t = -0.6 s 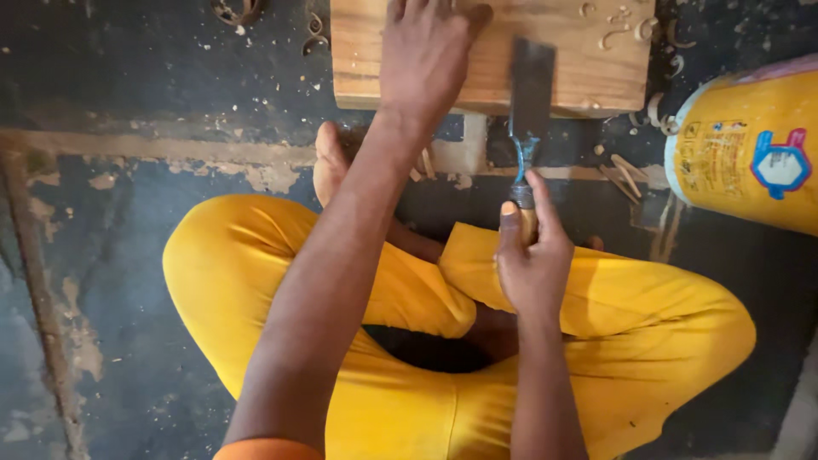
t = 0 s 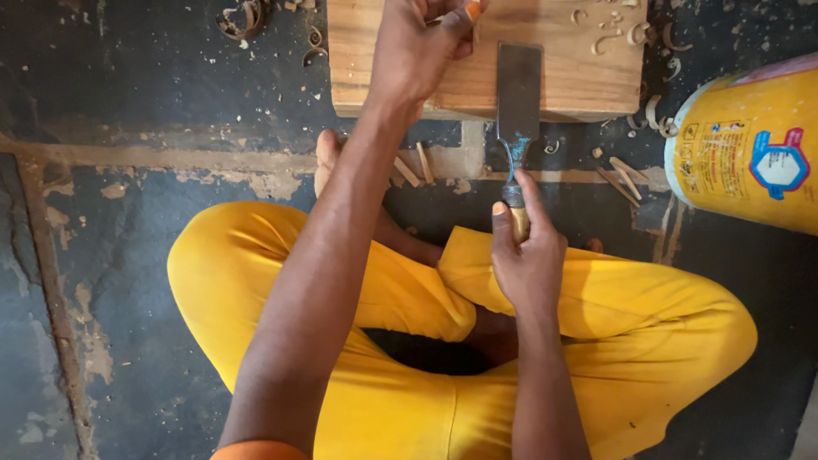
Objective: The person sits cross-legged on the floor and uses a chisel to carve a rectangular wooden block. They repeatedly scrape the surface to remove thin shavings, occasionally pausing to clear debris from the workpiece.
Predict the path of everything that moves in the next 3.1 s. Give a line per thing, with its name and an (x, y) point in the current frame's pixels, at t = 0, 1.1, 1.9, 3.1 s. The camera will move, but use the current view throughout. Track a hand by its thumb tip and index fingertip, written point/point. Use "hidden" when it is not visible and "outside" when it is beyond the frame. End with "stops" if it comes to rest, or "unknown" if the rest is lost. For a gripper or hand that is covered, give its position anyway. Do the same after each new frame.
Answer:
small thin wooden piece: (477, 10) (477, 3) (455, 3) hidden
left hand: (476, 4)/(476, 26) (474, 13)/(475, 15) (459, 17)/outside (470, 11)/outside
right hand: (499, 208)/(519, 174) (497, 204)/(518, 169) (483, 201)/(506, 164) (489, 211)/(514, 172)

